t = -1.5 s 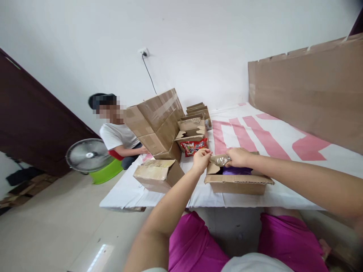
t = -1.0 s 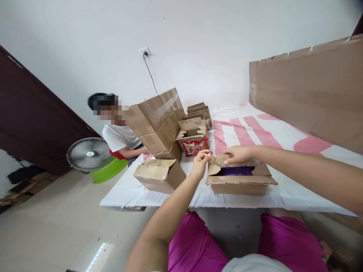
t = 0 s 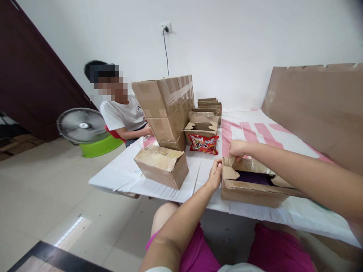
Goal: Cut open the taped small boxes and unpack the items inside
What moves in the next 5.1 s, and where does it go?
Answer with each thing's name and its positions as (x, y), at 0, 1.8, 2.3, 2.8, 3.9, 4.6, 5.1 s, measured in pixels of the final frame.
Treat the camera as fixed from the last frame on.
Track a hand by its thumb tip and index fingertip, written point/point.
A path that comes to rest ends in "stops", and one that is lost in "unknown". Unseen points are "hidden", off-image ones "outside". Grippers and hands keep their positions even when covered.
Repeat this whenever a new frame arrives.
left hand: (221, 163)/(224, 161) (224, 169)/(223, 161) (226, 168)/(225, 160) (227, 167)/(225, 158) (240, 191)/(228, 155) (240, 199)/(227, 156) (240, 198)/(228, 157)
right hand: (224, 158)/(228, 159) (245, 177)/(248, 181) unknown

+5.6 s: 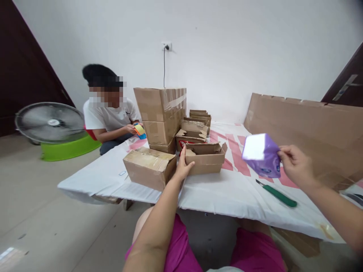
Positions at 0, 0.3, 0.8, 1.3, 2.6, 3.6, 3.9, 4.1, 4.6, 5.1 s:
small cardboard box with torn flaps: (204, 160) (205, 160) (204, 160) (204, 160) (205, 155) (168, 143) stops
purple tissue pack: (261, 156) (250, 196) (251, 187) (249, 158) (235, 188) (200, 172) (196, 172) (189, 173) (185, 172) (187, 163)
left hand: (195, 162)/(185, 146) (202, 168)/(203, 158) (242, 209)/(239, 183) (240, 171)/(233, 155) (208, 167)/(211, 151) (195, 168)/(195, 165) (196, 182)/(194, 172) (194, 184)/(193, 171) (187, 178)/(190, 164) (189, 175)/(192, 167)
right hand: (279, 153)/(277, 153) (256, 185)/(256, 187) (261, 193)/(261, 183) (256, 160)/(253, 154) (243, 188)/(242, 183) (200, 182)/(204, 164) (200, 182)/(204, 166) (198, 186)/(198, 170) (191, 183)/(187, 169) (196, 171)/(191, 163)

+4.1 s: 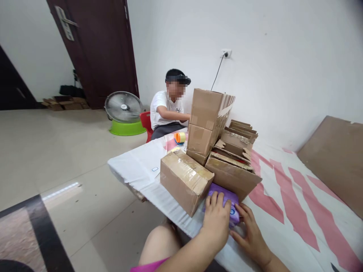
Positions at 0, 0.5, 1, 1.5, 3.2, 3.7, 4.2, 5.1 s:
purple tissue pack: (226, 204) (223, 202) (226, 189) (225, 184) (226, 180) stops
small cardboard box with yellowish tape: (186, 180) (186, 180) (186, 180) (186, 180) hidden (186, 181) (253, 230) outside
left hand: (229, 222)/(231, 202) (222, 211)/(230, 192) (227, 208)/(234, 199) (232, 211)/(238, 205) (245, 242)/(256, 239) (248, 247)/(261, 245) outside (282, 268)/(287, 250)
right hand: (233, 227)/(237, 204) (224, 218)/(225, 198) (232, 202)/(228, 188) (231, 193)/(226, 182) unknown

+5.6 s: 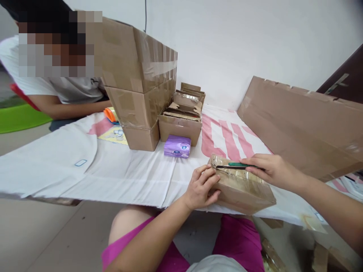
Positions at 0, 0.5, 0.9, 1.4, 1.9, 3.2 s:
green utility knife: (238, 165) (272, 180) (264, 174) (245, 172) (267, 172) (248, 176)
right hand: (248, 168)/(239, 163) (278, 181)/(268, 177) (278, 174)/(268, 170) (256, 174)/(250, 171) (283, 173)/(276, 170) (258, 180)/(257, 178)

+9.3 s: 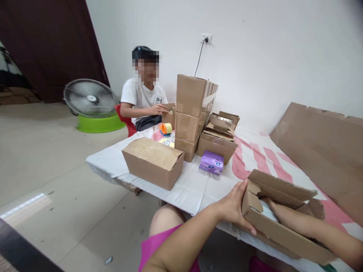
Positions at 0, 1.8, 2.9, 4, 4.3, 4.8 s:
small cardboard box with yellowish tape: (286, 217) (244, 179) (213, 177) (213, 167) stops
wet wipes pack with white lid: hidden hidden (279, 226) (328, 200) (294, 239) (231, 209)
left hand: (255, 243)/(246, 177) (230, 194)/(219, 157) (210, 193)/(203, 183) (333, 224)/(300, 184) (293, 259)/(270, 219) (213, 212)/(212, 202)

